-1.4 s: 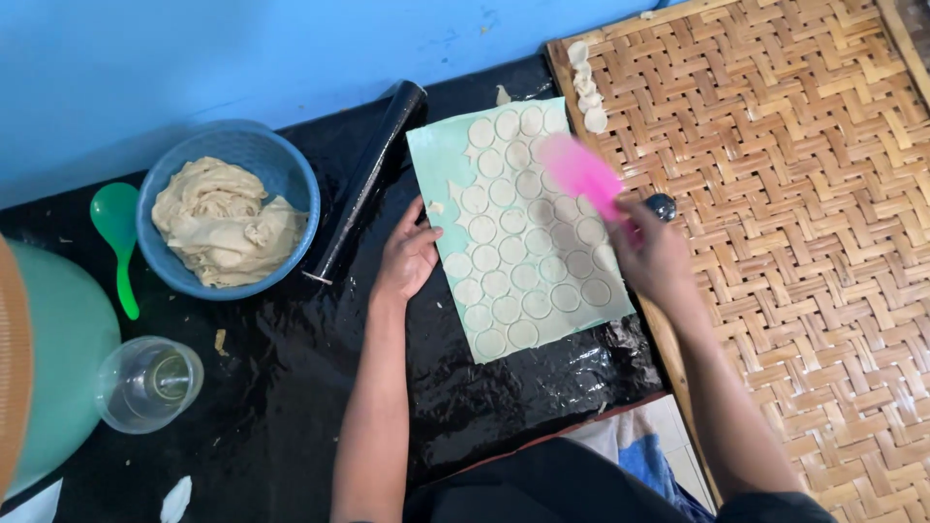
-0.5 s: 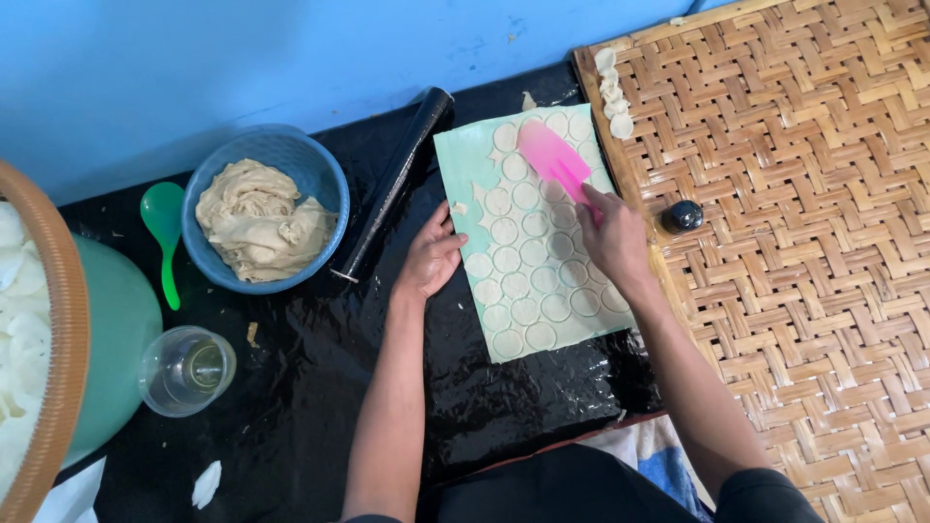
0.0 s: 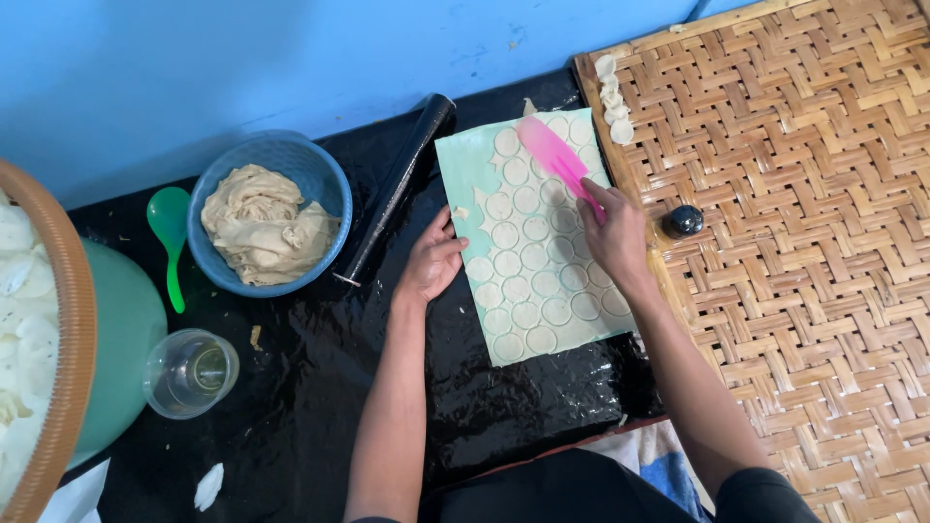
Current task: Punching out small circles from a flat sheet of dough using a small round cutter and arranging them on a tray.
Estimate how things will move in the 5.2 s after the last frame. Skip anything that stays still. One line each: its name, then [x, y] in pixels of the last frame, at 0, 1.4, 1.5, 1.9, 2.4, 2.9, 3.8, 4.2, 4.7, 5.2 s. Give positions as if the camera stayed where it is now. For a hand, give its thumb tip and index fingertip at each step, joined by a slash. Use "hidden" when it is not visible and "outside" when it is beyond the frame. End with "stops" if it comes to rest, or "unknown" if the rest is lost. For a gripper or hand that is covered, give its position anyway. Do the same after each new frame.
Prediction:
pink spatula: [557, 157] [657, 157] [671, 159] [667, 159] [668, 159] [591, 105] [572, 118] [642, 65] [659, 71] [676, 69]
small dough circle: [506, 141] [624, 128] [626, 130] [623, 133] [620, 149] stops
small dough circle: [622, 132] hidden hidden hidden hidden hidden hidden hidden [631, 127] [638, 123]
right hand: [580, 201]/[584, 179] [678, 203]/[668, 200] [691, 204]/[686, 198] [689, 196]/[686, 192] [693, 195]/[692, 190] [611, 161]/[623, 151] [602, 162]/[609, 148] [627, 126]/[634, 121] [640, 128]/[645, 125] [653, 118]/[658, 112]

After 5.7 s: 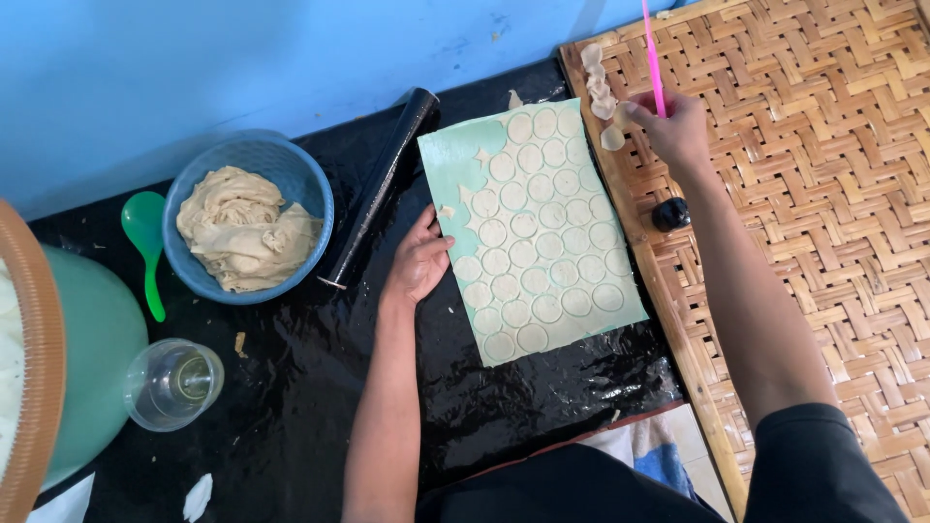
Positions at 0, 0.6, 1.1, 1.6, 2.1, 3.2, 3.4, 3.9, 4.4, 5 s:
pink spatula: [652, 61] [635, 69] [611, 79] [576, 135] [537, 207] [542, 212] [540, 217] [538, 215] [532, 217] [591, 181]
small dough circle: [485, 203] [485, 203] [485, 203] [485, 203] [485, 203] [485, 203] [485, 203] [485, 203] [485, 201] [548, 154]
right hand: [629, 106]/[631, 105] [622, 116]/[622, 109] [633, 119]/[635, 104] [610, 178]/[619, 183] [567, 242]/[571, 227] [568, 251]/[574, 235] [565, 253]/[569, 238] [562, 250]/[569, 239] [558, 250]/[565, 239] [616, 224]/[617, 219]

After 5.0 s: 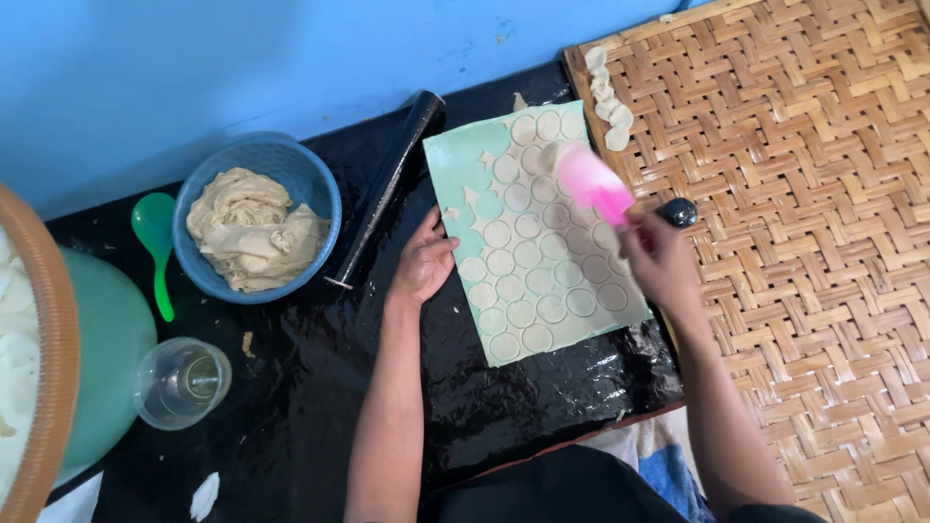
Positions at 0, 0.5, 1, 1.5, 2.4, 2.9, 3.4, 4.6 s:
pink spatula: [596, 185] [667, 155] [675, 161] [566, 209] [557, 189] [556, 188] [551, 190] [675, 171]
small dough circle: [552, 157] [620, 135] stops
small dough circle: [506, 169] [506, 169] [506, 169] [506, 169] [506, 169] [506, 169] [505, 167] [628, 147]
right hand: [621, 227]/[622, 222] [690, 183]/[701, 180] [695, 193]/[710, 185] [594, 251]/[603, 237] [575, 230]/[586, 222] [574, 225]/[584, 214] [570, 229]/[580, 217] [697, 208]/[707, 203]

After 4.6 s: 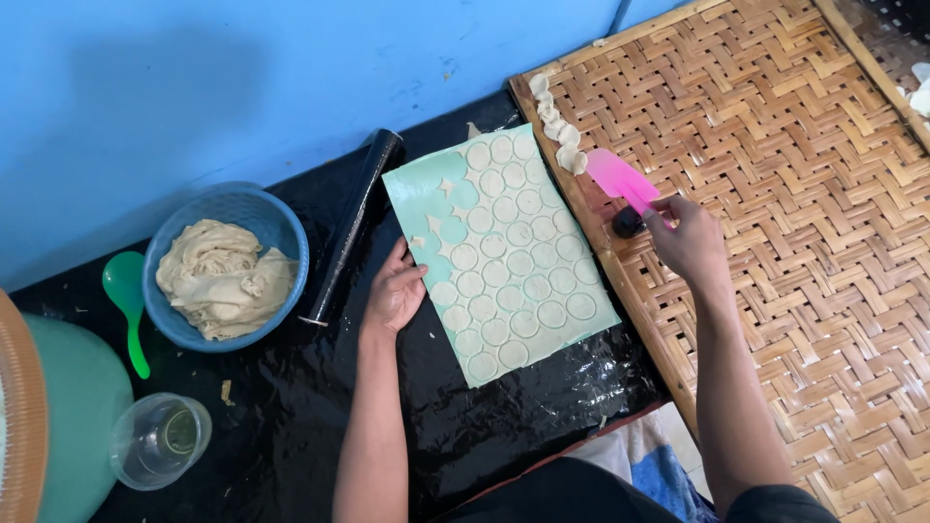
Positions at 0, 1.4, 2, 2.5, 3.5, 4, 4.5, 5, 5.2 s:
pink spatula: [623, 180] [527, 212] [529, 225] [527, 224] [519, 232] [597, 156] [582, 86] [590, 93] [591, 96]
small dough circle: [480, 219] [480, 219] [480, 219] [480, 219] [474, 218] [560, 127] [545, 68] [549, 74] [553, 82]
right hand: [648, 212]/[658, 206] [554, 249]/[559, 235] [556, 256]/[561, 244] [557, 255]/[561, 242] [554, 267]/[553, 257] [627, 198]/[625, 195] [602, 113]/[607, 112] [608, 120]/[612, 120] [609, 124]/[614, 122]

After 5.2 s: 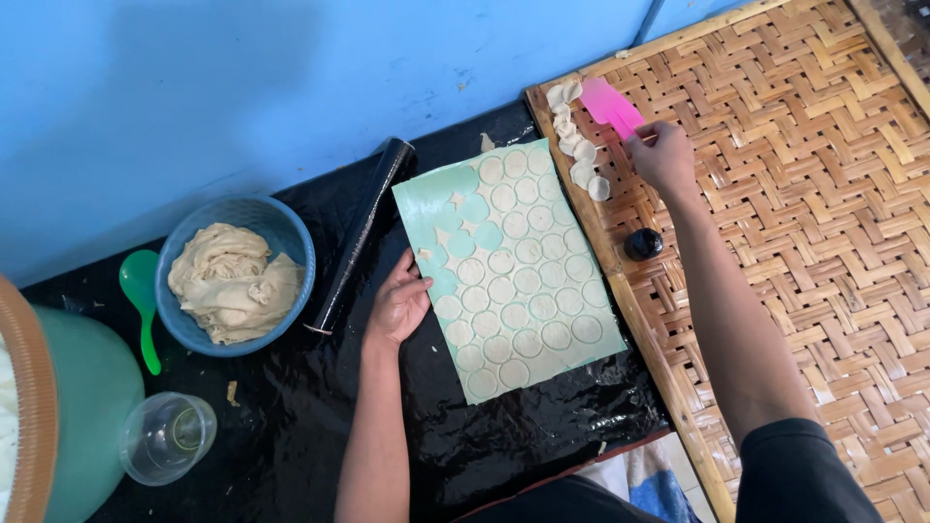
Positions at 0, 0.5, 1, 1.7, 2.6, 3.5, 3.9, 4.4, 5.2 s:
pink spatula: [615, 109] [623, 106] [552, 187] [540, 194] [613, 129] [624, 124] [567, 189] [569, 194] [555, 194]
small dough circle: [491, 170] [491, 170] [491, 170] [495, 172] [571, 109] [572, 117] stops
right hand: [632, 138]/[638, 136] [642, 152]/[650, 133] [577, 233]/[584, 215] [561, 236]/[567, 221] [630, 173]/[633, 161] [644, 159]/[652, 148] [589, 228]/[596, 214] [585, 237]/[593, 223] [573, 236]/[575, 226]

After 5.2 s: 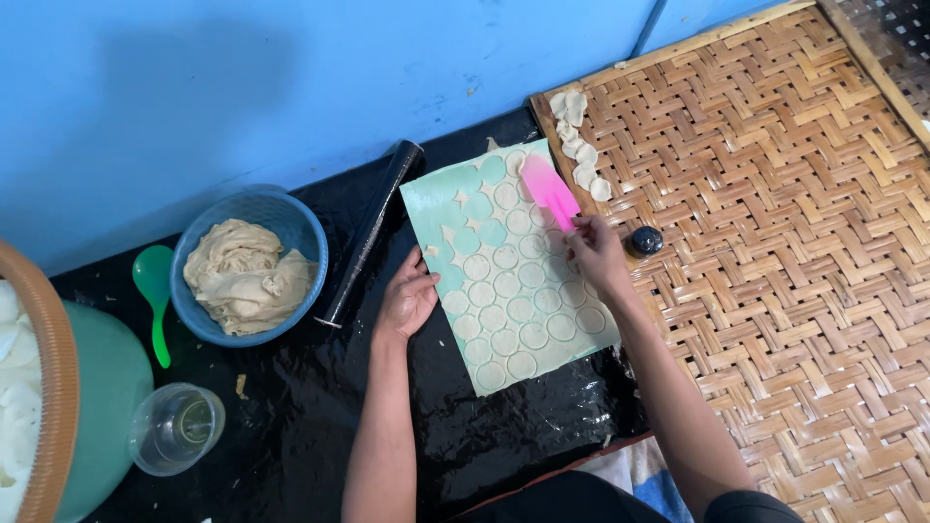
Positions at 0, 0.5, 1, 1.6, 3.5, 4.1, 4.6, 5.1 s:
pink spatula: [552, 193] [560, 179] [616, 137] [639, 131] [560, 221] stops
small dough circle: [516, 163] [524, 143] [576, 113] [538, 114] stops
right hand: [569, 233]/[572, 224] [583, 225]/[581, 216] [634, 169]/[640, 164] [652, 181]/[661, 162] unknown

